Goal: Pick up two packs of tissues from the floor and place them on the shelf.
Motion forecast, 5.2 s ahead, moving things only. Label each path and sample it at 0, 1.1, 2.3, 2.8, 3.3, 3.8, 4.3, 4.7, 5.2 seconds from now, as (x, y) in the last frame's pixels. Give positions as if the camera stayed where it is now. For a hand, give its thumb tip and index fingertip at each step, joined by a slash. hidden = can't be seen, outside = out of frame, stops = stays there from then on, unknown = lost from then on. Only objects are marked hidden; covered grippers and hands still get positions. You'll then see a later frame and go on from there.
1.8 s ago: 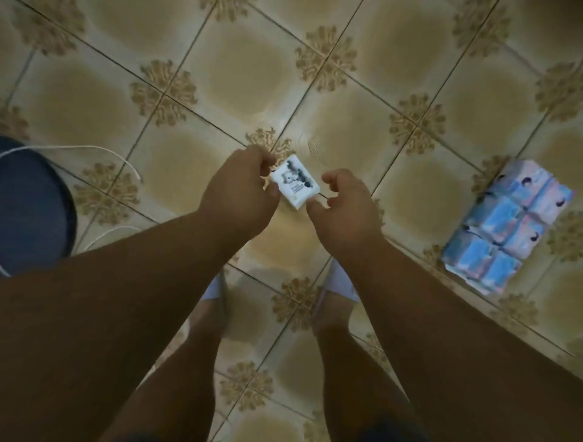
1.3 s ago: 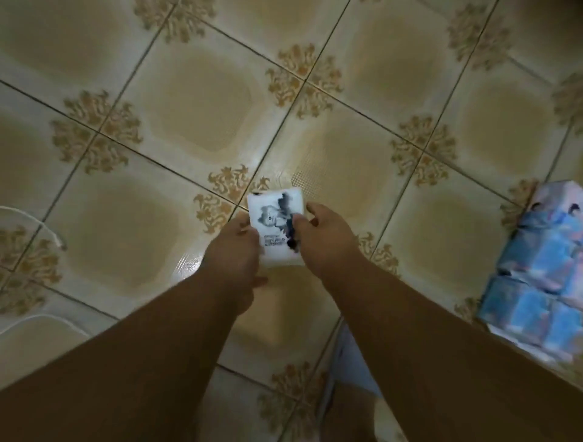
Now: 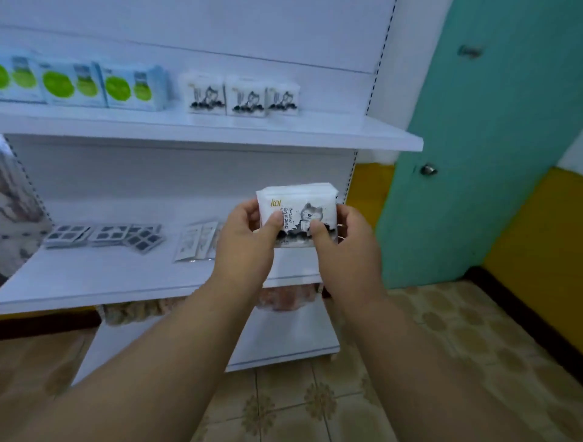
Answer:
white tissue pack with cat print: (298, 215) (282, 100) hidden hidden hidden hidden hidden hidden (284, 101)
pink and blue tissue pack: outside outside outside outside outside outside (395, 433) (444, 380) (434, 249)
pink and blue tissue pack: outside outside outside outside outside outside (440, 436) (552, 398) (511, 262)
left hand: (277, 212)/(267, 199) (276, 100)/(268, 95) (410, 355)/(411, 336) outside outside outside outside/(381, 432) (448, 397)/(425, 368) (431, 239)/(413, 230)
right hand: (315, 217)/(326, 204) (282, 101)/(297, 90) (433, 367)/(446, 343) outside outside outside outside/(444, 441) outside/(576, 399) (493, 290)/(517, 236)

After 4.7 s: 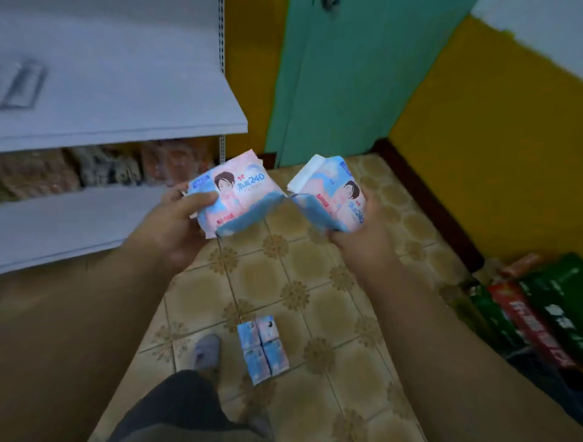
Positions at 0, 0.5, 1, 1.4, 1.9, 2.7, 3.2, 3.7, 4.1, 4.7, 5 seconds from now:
pink and blue tissue pack: (237, 193) (225, 26) outside outside outside outside outside stops
pink and blue tissue pack: (328, 193) (303, 46) outside outside outside outside outside stops
left hand: (223, 201)/(223, 185) (208, 4)/(199, 1) outside outside outside outside outside (234, 171)/(217, 148) (247, 295)/(237, 285) (252, 333)/(240, 335) (248, 327)/(236, 328)
right hand: (326, 234)/(349, 192) (283, 79)/(319, 2) outside outside outside outside outside (246, 160)/(247, 126) (254, 287)/(253, 270) (264, 330)/(274, 323) (261, 323)/(266, 320)

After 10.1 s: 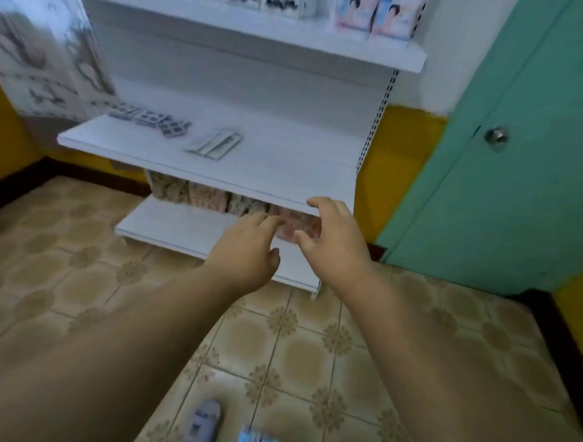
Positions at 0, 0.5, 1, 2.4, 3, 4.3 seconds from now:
pink and blue tissue pack: (250, 437) (250, 437) outside (344, 123) outside outside
pink and blue tissue pack: (268, 439) (268, 439) outside (440, 146) (462, 24) outside
left hand: (279, 246)/(283, 213) (252, 414)/(258, 387) outside/(238, 434) (314, 128)/(331, 140) outside/(388, 23) (367, 1)/outside
right hand: (297, 229)/(305, 198) (268, 409)/(278, 385) outside (462, 139)/(414, 137) (482, 26)/(450, 30) (397, 24)/(408, 12)

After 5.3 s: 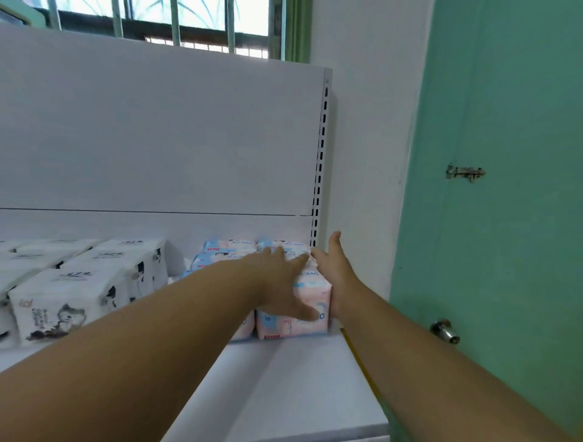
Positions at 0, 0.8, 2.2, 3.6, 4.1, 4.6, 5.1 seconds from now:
pink and blue tissue pack: (293, 305) (281, 311) (297, 318) (294, 311) (294, 312) (297, 307) (302, 304)
left hand: (315, 316)/(308, 250) (298, 258)/(288, 238) (314, 265)/(290, 248) (313, 315)/(303, 248) (313, 315)/(302, 248) (314, 318)/(303, 250) (290, 321)/(292, 244)
right hand: (337, 232)/(298, 252) (325, 234)/(289, 248) (327, 230)/(296, 247) (332, 236)/(298, 249) (326, 230)/(293, 245) (336, 240)/(294, 258) (314, 231)/(311, 245)

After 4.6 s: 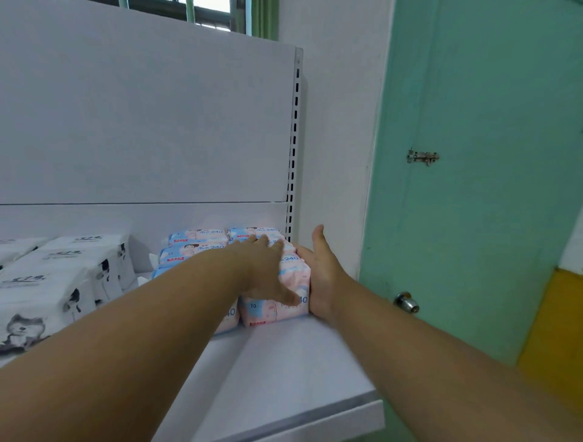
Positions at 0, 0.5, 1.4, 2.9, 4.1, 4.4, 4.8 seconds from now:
pink and blue tissue pack: (226, 315) (226, 315) (197, 305) (203, 304) stops
left hand: (300, 302)/(282, 237) (279, 308)/(274, 231) (184, 266)/(167, 225) (153, 225)/(182, 248) (230, 258)/(215, 250) (223, 256)/(214, 240) (235, 249)/(230, 229)
right hand: (316, 225)/(274, 244) (298, 216)/(291, 230) (201, 318)/(203, 243) (194, 233)/(211, 223) (248, 242)/(252, 232) (243, 241)/(249, 227) (236, 237)/(239, 219)

